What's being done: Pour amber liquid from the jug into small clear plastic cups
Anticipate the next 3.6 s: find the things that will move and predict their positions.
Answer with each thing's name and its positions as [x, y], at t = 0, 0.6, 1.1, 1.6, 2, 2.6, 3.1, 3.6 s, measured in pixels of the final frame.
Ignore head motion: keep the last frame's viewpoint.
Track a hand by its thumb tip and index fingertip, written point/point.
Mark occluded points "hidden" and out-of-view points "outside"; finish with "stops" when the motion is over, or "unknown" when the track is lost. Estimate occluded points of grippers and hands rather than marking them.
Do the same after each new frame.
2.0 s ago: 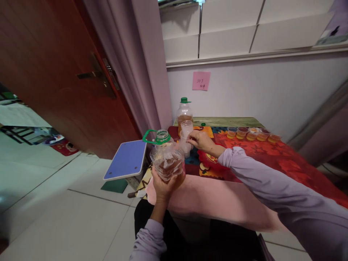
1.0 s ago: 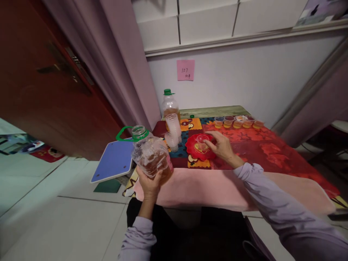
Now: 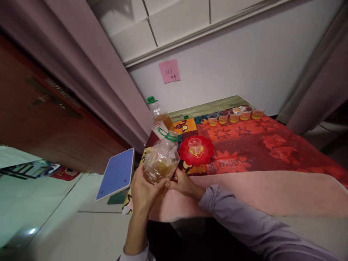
open clear plastic jug with green handle: [162, 159] [169, 161] [170, 160] stops
left hand: [167, 176]/[147, 162] [166, 173]/[157, 159] [167, 171]/[159, 159] [165, 170]/[158, 158] [167, 170]/[158, 155] stops
right hand: [163, 183]/[163, 166] [166, 177]/[162, 173] [168, 174]/[162, 173] [168, 173]/[161, 175] stops

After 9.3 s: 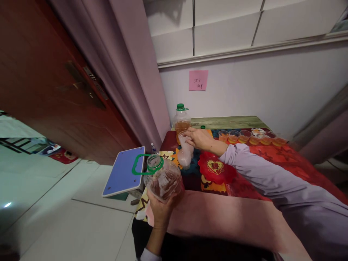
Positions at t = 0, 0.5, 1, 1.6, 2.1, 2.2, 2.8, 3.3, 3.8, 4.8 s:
open clear plastic jug with green handle: hidden [164, 181] [164, 180] [163, 179] [162, 178] [162, 177] [181, 174] [191, 174] [193, 174] [197, 171]
small clear plastic cup: hidden [184, 158] [184, 158] [216, 161] stops
right hand: [186, 140]/[182, 137] [186, 162]/[186, 163] [186, 161]/[186, 162] [221, 164]/[218, 165] [222, 166]/[220, 161] [212, 175]/[210, 173] [190, 200]/[184, 179] [197, 197]/[186, 177] [199, 192]/[186, 180] [201, 188]/[188, 183]

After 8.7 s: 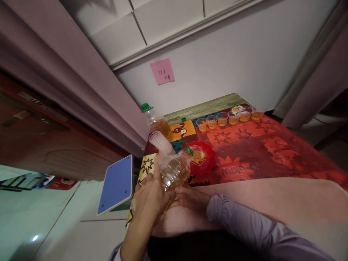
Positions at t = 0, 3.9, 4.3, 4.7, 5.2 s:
open clear plastic jug with green handle: [173, 173] [137, 194] [141, 193] [142, 191] [144, 191]
small clear plastic cup: [196, 154] [263, 120] [265, 122] stops
left hand: [173, 188]/[157, 166] [149, 200]/[134, 194] [153, 202]/[139, 196] [153, 207]/[137, 195] [155, 206]/[136, 196]
right hand: [175, 193]/[165, 183] [256, 118]/[271, 116] [227, 119]/[227, 118] [167, 167]/[162, 164] [167, 163]/[168, 165]

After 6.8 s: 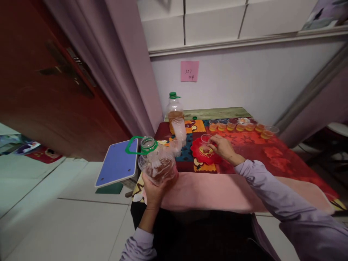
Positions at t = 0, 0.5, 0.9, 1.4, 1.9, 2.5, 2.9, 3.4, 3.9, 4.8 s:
open clear plastic jug with green handle: [158, 164] [157, 162] [160, 160] [176, 151] [183, 153] [189, 153] stops
left hand: [169, 176]/[150, 167] [168, 175]/[149, 166] [171, 175]/[153, 165] [184, 169]/[163, 156] [182, 166]/[170, 152] [185, 165]/[177, 152] [185, 163]/[177, 150] [186, 164]/[177, 150] stops
right hand: [209, 144]/[209, 146] [209, 145]/[210, 140] [175, 177]/[173, 159] [182, 173]/[176, 158] [184, 167]/[176, 161] [190, 165]/[178, 160] stops

